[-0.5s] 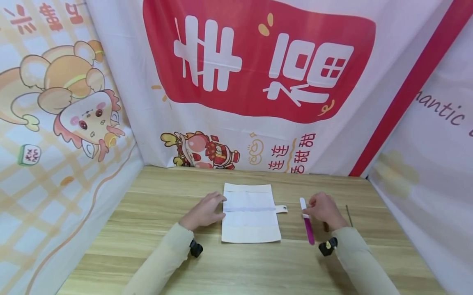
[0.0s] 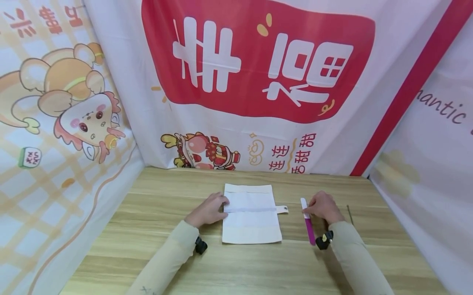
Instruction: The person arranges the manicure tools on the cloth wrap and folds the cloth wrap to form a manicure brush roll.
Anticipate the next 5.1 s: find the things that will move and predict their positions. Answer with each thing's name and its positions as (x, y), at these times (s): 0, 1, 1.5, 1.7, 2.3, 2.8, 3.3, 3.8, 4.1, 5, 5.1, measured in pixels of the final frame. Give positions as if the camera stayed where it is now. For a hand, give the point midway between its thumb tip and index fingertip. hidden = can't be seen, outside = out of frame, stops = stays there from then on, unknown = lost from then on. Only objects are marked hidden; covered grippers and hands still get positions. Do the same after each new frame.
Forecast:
pink and white nail file: (308, 220) (306, 219) (300, 211) (291, 203) (254, 183) (238, 183) (235, 186) (233, 196) (232, 202) (231, 210) (231, 210)
right hand: (301, 211) (300, 210) (294, 198) (285, 191) (249, 173) (237, 172) (235, 177) (232, 186) (232, 192) (230, 201) (230, 201)

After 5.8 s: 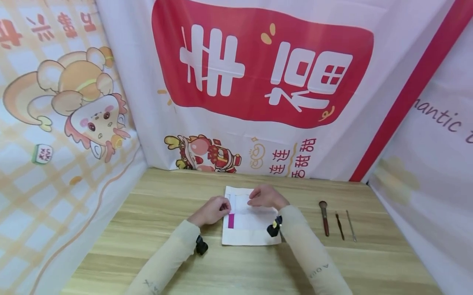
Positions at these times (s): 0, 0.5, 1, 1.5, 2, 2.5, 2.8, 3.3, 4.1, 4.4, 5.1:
large fluffy brush: (324, 218) (324, 218) (324, 218) (325, 218) (322, 216) (294, 207) (275, 200) (252, 193) (244, 198) (243, 203) (242, 207)
right hand: (246, 201) (289, 202) (319, 212) (320, 216) (317, 215) (290, 207) (271, 199) (249, 191) (240, 196) stops

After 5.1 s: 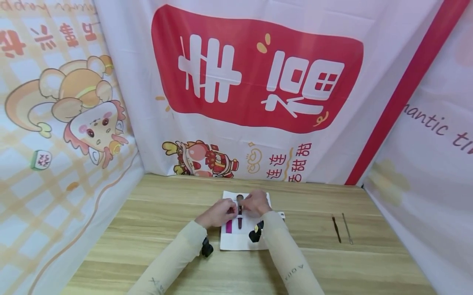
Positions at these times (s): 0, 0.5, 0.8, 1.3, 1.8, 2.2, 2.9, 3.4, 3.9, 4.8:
large fluffy brush: (240, 211) (239, 212) (239, 215) (240, 217) (240, 225) stops
thin dark red brush: (336, 228) (336, 228) (336, 228) (336, 228) (336, 228) (336, 228) (336, 228) (337, 228) (322, 220) (261, 200)
left hand: (233, 214) (233, 215) (232, 215) (233, 215) (237, 214) (241, 214) stops
right hand: (238, 204) (237, 202) (237, 204) (237, 208) (255, 203) (300, 205) (334, 224) (332, 225) (318, 216) (256, 195)

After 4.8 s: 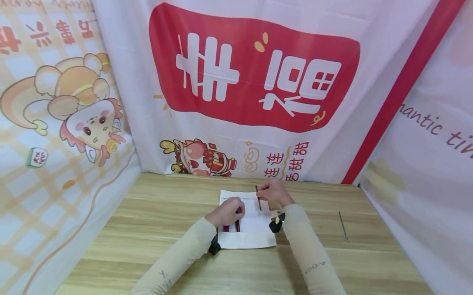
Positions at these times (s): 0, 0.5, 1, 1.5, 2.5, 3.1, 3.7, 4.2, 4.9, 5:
thin dark red brush: (259, 198) (247, 198) (246, 203) (245, 211) (246, 214) (245, 219) (246, 223) stops
right hand: (254, 194) (244, 192) (243, 199) (242, 206) (243, 205) (243, 208) (276, 199) (331, 210) (339, 221) (340, 221)

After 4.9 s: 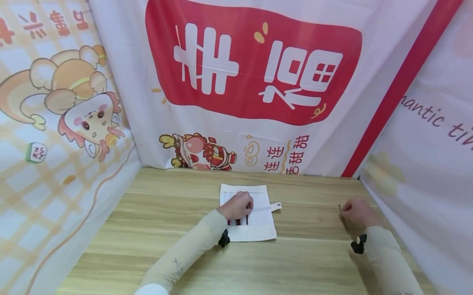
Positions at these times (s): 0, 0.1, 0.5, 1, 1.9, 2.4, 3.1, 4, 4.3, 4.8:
thin metal cuticle pusher: (343, 219) (343, 218) (344, 217) (317, 201) (260, 189) (253, 197) (253, 207) stops
left hand: (248, 209) (248, 210) (248, 209) (248, 209) (247, 208) (248, 208) (247, 207) (240, 201) (229, 193) (225, 193)
right hand: (338, 214) (339, 214) (339, 216) (313, 199) (257, 184) (252, 189) (250, 199) (254, 198) (262, 200) (262, 230)

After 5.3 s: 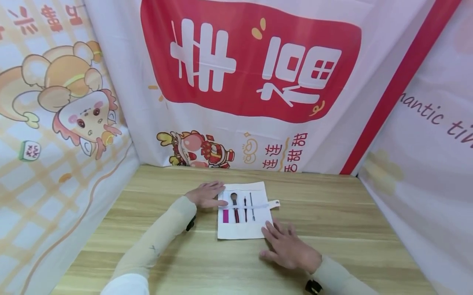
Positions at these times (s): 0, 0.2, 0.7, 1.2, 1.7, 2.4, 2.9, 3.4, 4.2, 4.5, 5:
white cloth wrap: (245, 211) (247, 211) (252, 213) (253, 213) (252, 211) (252, 211) (252, 210) (253, 206) stops
left hand: (222, 194) (221, 197) (216, 215) (218, 235) (220, 228) (220, 228) (220, 224) (219, 214) (220, 204) (221, 205) (225, 209)
right hand: (257, 239) (263, 236) (275, 221) (271, 206) (271, 203) (279, 232) (278, 230) (279, 218) (276, 207) stops

